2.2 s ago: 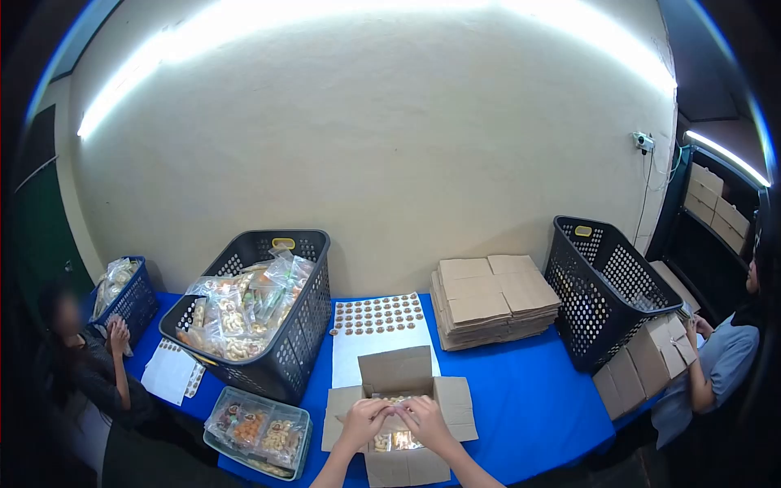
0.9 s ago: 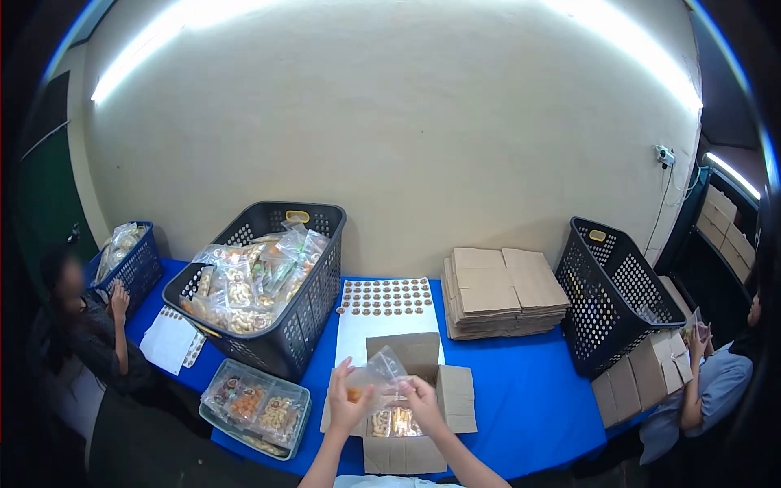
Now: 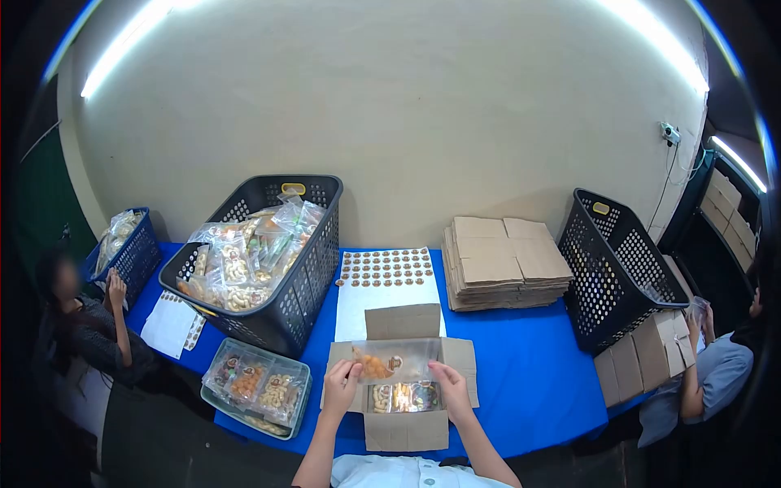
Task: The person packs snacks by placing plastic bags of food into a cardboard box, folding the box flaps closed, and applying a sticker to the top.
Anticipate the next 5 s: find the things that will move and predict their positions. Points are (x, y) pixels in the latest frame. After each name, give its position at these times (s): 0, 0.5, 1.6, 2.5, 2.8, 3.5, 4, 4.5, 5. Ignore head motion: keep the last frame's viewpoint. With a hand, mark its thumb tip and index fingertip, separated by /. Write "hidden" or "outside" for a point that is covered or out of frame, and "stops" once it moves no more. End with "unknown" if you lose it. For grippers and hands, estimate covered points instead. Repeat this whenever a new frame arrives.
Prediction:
clear bag of orange-brown snacks: (393, 362) (386, 382) (401, 384) (404, 377) (407, 387) (403, 389) (402, 387) (393, 397) (393, 397)
left hand: (360, 366)/(359, 365) (368, 373)/(368, 373) (385, 368)/(378, 376) (379, 383)/(375, 374) (391, 392)/(392, 382) (398, 398)/(394, 378) (393, 393)/(390, 379) (271, 420)/(272, 413) (220, 446)/(221, 441)
right hand: (436, 370)/(430, 366) (405, 406)/(403, 393) (406, 416)/(403, 407) (417, 406)/(426, 388) (413, 402)/(418, 398) (413, 401)/(417, 388) (409, 401)/(418, 388) (380, 372)/(384, 356) (191, 263)/(190, 258)

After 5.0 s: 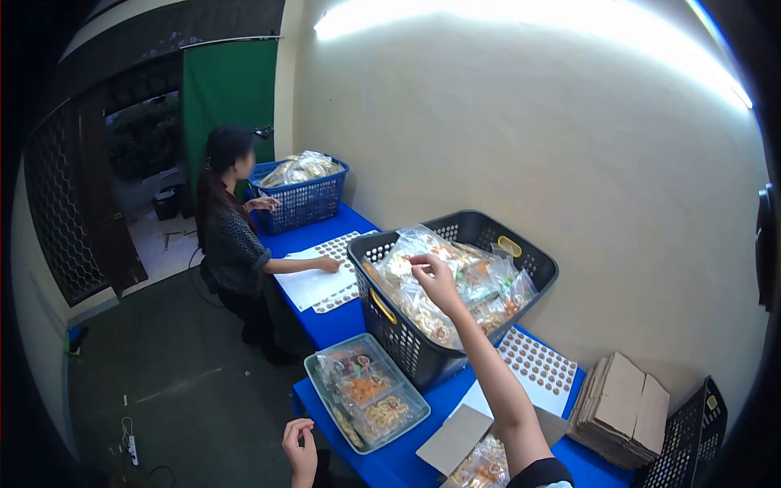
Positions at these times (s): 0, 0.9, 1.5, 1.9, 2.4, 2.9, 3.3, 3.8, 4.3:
clear bag of white snacks: (438, 285) (435, 275) (452, 309) (511, 437) (535, 464) (528, 465) (522, 465) (514, 461) (519, 468)
left hand: (305, 428)/(310, 426) (353, 424)/(358, 422) (380, 425)/(383, 420) (482, 438)/(482, 432) (524, 471)/(525, 457) (523, 474)/(523, 467) (518, 472)/(519, 465) (515, 462)/(508, 463) (515, 477)/(509, 474)
right hand: (414, 269)/(413, 262) (410, 282)/(407, 263) (476, 355)/(472, 356) (527, 472)/(518, 476) (535, 478)/(535, 478) (534, 475)/(532, 470) (531, 473)/(524, 471) (512, 475)/(515, 469) (525, 477)/(520, 480)

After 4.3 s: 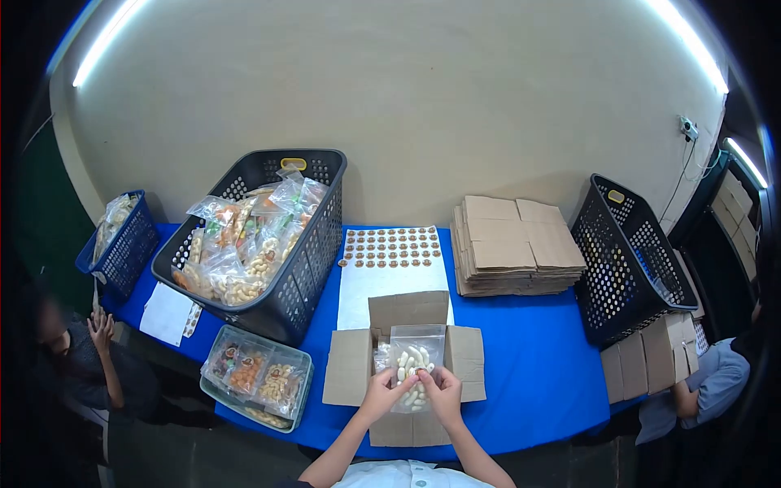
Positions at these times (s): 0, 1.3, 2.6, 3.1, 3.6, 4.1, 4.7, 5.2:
clear bag of white snacks: (415, 366) (410, 371) (423, 373) (405, 374) (409, 382) (419, 385) (414, 390) (425, 383)
left hand: (413, 379)/(409, 377) (405, 368)/(407, 373) (417, 384)/(419, 378) (401, 375)/(400, 380) (406, 396)/(406, 384) (402, 385)/(406, 383) (406, 381)/(403, 379) (418, 369)/(407, 377)
right hand: (422, 374)/(423, 378) (417, 383)/(416, 380) (430, 377)/(428, 379) (408, 388)/(411, 380) (415, 392)/(414, 384) (427, 382)/(465, 350) (417, 381)/(420, 379) (434, 382)/(437, 383)

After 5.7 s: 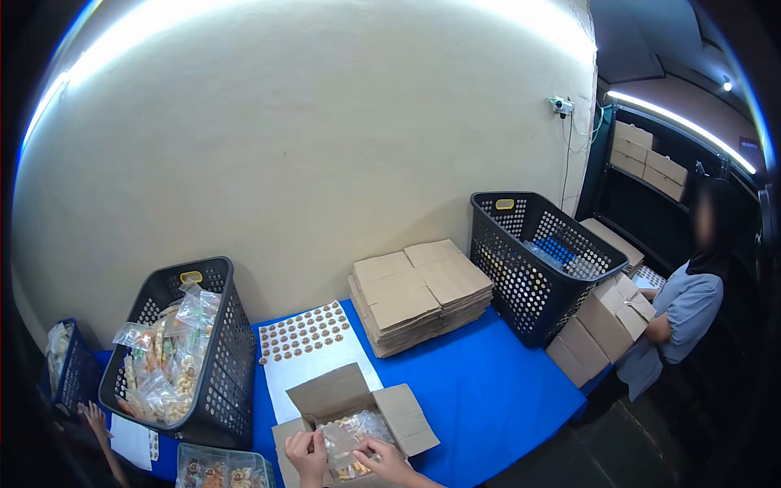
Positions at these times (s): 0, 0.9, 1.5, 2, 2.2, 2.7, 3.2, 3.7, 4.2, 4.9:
clear bag of white snacks: (340, 449) (364, 445) (344, 457) (307, 457) (322, 448) (347, 434) (348, 449) (354, 449) (351, 447) (347, 449)
left hand: (320, 432)/(317, 442) (364, 443)/(361, 434) (336, 438)/(335, 443) (294, 432)/(297, 440) (302, 431)/(305, 430) (347, 465)/(332, 440) (329, 456)/(322, 452) (342, 452)/(334, 443) (342, 447)/(324, 433) (343, 447)/(326, 436)
right hand: (354, 453)/(358, 453) (372, 444)/(372, 433) (346, 447)/(357, 447) (332, 464)/(343, 461) (344, 449)/(348, 449) (386, 419)/(379, 419) (380, 461)/(382, 451) (379, 459)/(379, 453) (376, 456)/(375, 441) (360, 444)/(363, 427)

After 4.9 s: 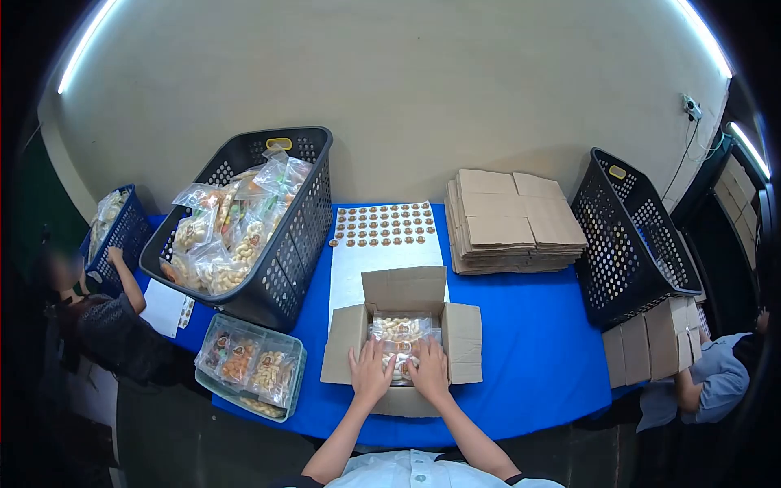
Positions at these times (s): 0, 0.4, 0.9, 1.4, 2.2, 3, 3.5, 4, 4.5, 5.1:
clear bag of white snacks: (400, 361) (399, 363) (386, 371) (386, 371) (386, 371) (386, 371) (386, 371) hidden hidden hidden
clear bag of orange snack balls: (176, 271) (176, 271) (176, 271) (174, 271) (249, 305) (402, 340) (408, 347) (402, 369) (410, 369) (412, 366)
left hand: (394, 357)/(380, 341) (395, 364)/(383, 346) (221, 294)/(230, 292) (200, 274)/(183, 275) (216, 286)/(202, 284) (371, 326)/(373, 325) (377, 334)/(380, 331) (402, 370)/(404, 367) (412, 371)/(415, 369) (411, 371)/(412, 367)
right hand: (412, 359)/(422, 342) (412, 364)/(417, 353) (412, 365)/(417, 353) (411, 364)/(416, 356) (413, 359)/(416, 356) (420, 363)/(422, 350) (443, 346)/(424, 349) (413, 371)/(407, 368) (423, 367)/(417, 373) (418, 366)/(418, 364)

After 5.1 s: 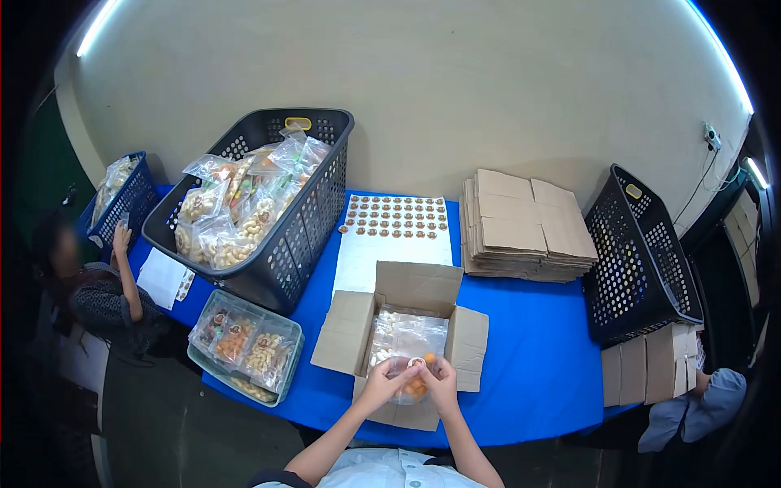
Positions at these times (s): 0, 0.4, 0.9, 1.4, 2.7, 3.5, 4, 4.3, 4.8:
clear bag of orange snack balls: (414, 364) (419, 362) (418, 358) (418, 357) (420, 354) (419, 349) (406, 358) stops
left hand: (413, 369)/(414, 364) (417, 368)/(419, 362) (415, 360)/(415, 361) (409, 356)/(412, 357) (414, 367)/(416, 363) (412, 360)/(411, 355) (403, 364)/(402, 362) (399, 356)/(404, 355) (399, 354)/(403, 355)
right hand: (420, 365)/(420, 362) (428, 360)/(424, 359) (423, 354)/(421, 356) (422, 354)/(420, 358) (430, 353)/(426, 352) (419, 353)/(418, 349) (410, 359)/(408, 357) stops

